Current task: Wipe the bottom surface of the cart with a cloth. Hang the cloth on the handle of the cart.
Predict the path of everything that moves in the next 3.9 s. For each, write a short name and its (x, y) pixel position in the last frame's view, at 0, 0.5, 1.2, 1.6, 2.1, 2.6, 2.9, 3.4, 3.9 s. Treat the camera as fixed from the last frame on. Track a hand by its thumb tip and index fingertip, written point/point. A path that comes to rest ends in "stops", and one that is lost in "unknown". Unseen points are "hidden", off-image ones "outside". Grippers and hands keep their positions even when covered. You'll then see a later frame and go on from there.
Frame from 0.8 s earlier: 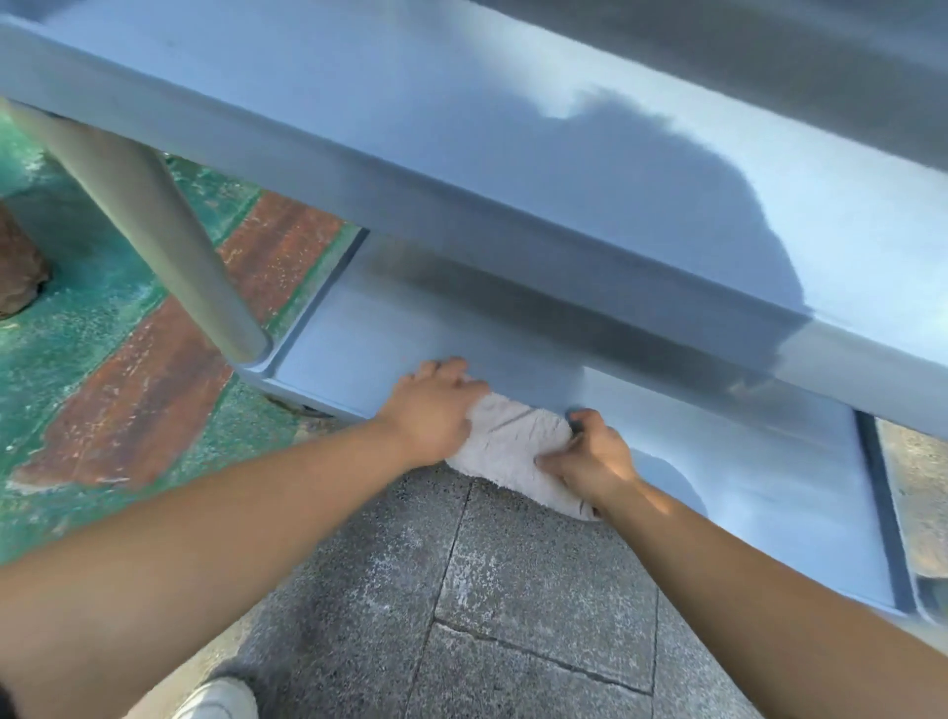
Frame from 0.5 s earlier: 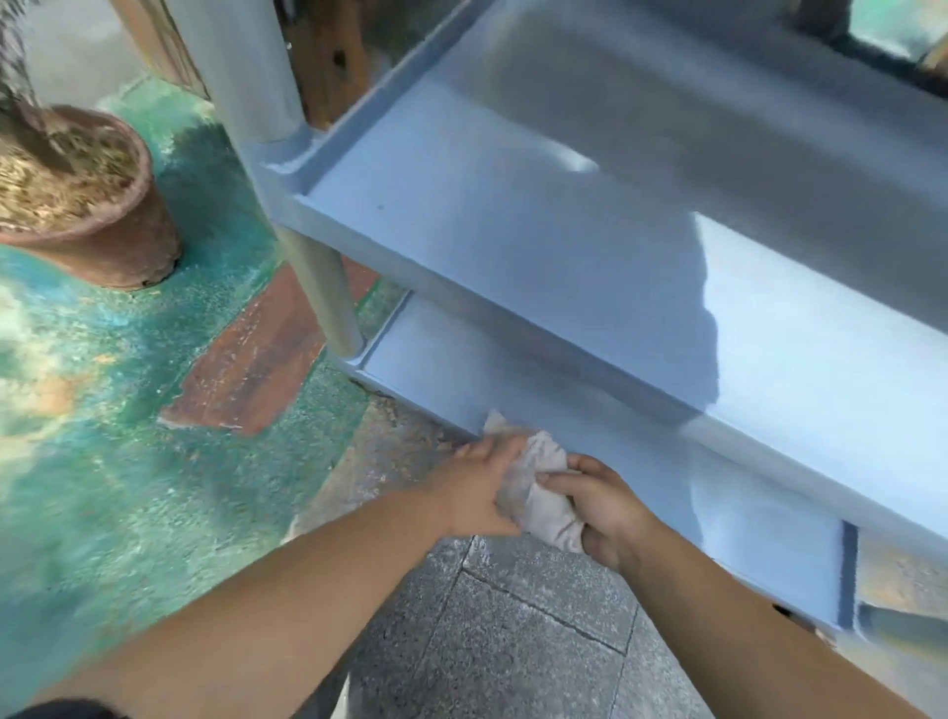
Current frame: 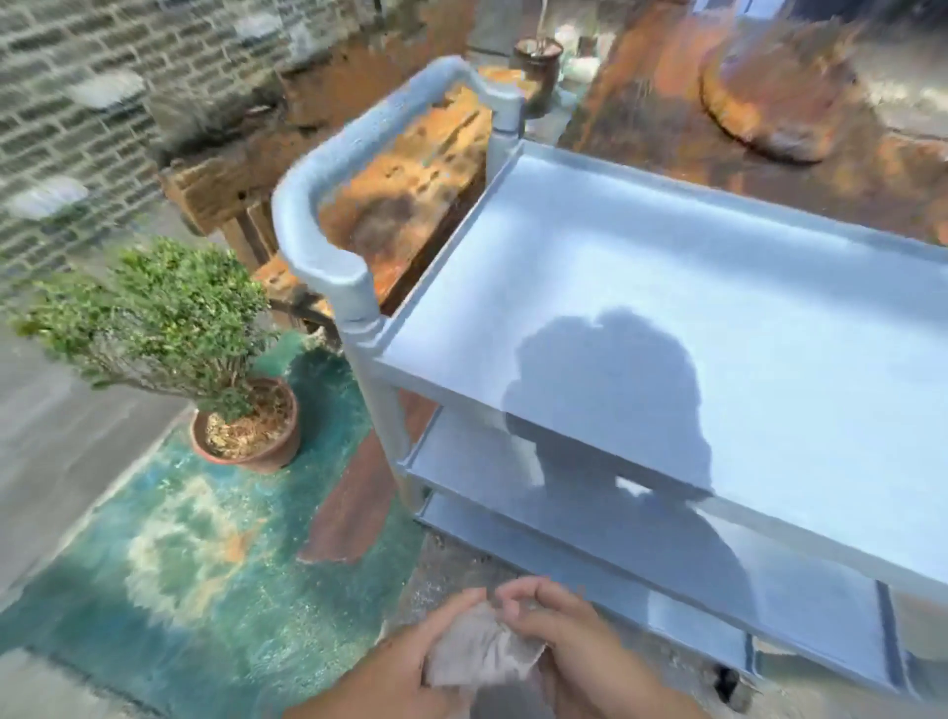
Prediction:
light gray cloth: (483, 652) (348, 209) outside outside outside outside outside outside outside
left hand: (485, 673)/(489, 578) outside/(453, 185) outside outside outside outside outside outside outside
right hand: (491, 661)/(497, 622) (473, 79)/outside outside outside outside (435, 168)/(436, 206) (393, 128)/(416, 163) (450, 28)/(443, 28) outside

